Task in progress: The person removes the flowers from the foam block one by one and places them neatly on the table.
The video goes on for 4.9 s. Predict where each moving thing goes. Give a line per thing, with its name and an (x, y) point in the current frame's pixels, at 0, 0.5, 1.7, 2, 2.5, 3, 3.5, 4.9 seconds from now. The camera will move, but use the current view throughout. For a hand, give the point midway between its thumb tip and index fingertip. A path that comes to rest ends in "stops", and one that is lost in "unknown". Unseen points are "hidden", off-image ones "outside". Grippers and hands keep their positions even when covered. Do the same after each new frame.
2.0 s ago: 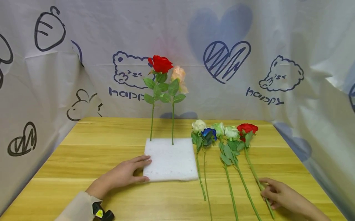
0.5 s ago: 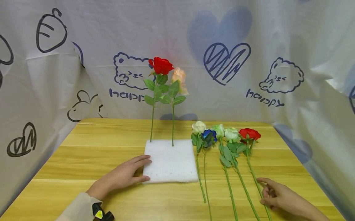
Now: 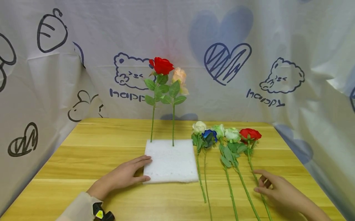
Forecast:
right hand: (247, 176) (231, 165) (199, 147) (192, 142) (185, 136) (180, 132) (176, 132) (169, 133)

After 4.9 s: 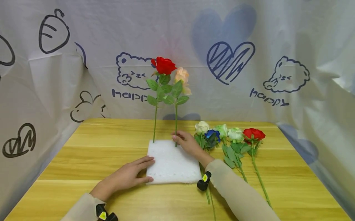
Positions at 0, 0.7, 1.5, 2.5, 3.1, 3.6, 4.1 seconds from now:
peach rose: (177, 100) (177, 100) (175, 99) (178, 99) (178, 97) (181, 94) (186, 94)
right hand: (172, 133) (173, 134) (173, 136) (174, 136) (174, 134) (175, 131) (180, 131)

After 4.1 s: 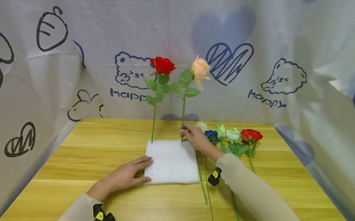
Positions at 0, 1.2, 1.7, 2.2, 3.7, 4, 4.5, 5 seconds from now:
peach rose: (185, 95) (201, 95) (211, 99) (221, 103) (255, 133) (260, 140) (268, 147) (275, 151)
right hand: (179, 131) (196, 135) (206, 139) (217, 142) (254, 169) (261, 175) (272, 185) (278, 189)

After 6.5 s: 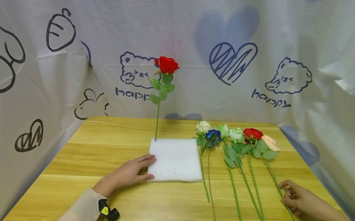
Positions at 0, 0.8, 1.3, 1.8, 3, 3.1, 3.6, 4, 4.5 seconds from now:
right hand: (274, 190) (271, 179) (257, 170) (237, 162) (189, 143) (184, 142) (172, 136) (167, 132) (161, 129)

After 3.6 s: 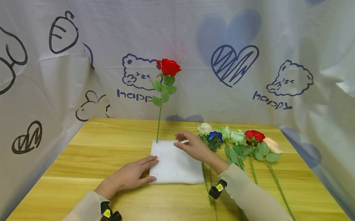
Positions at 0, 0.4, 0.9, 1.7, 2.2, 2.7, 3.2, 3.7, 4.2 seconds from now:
red rose with light green leaves: (161, 96) (161, 96) (161, 96) (162, 96) (161, 95) (159, 95) (161, 93) (165, 90) (169, 89)
right hand: (173, 138) (169, 133) (162, 131) (157, 134) (156, 133) (156, 133) (156, 132) (158, 129) (164, 128)

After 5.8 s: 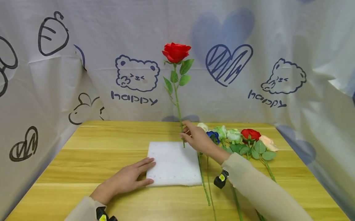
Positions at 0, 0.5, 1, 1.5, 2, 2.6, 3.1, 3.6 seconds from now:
red rose with light green leaves: (176, 88) (183, 94) (194, 99) (209, 106) (220, 112) (233, 118) (250, 123) (268, 133)
right hand: (178, 129) (187, 133) (197, 137) (211, 142) (221, 147) (234, 154) (249, 158) (267, 168)

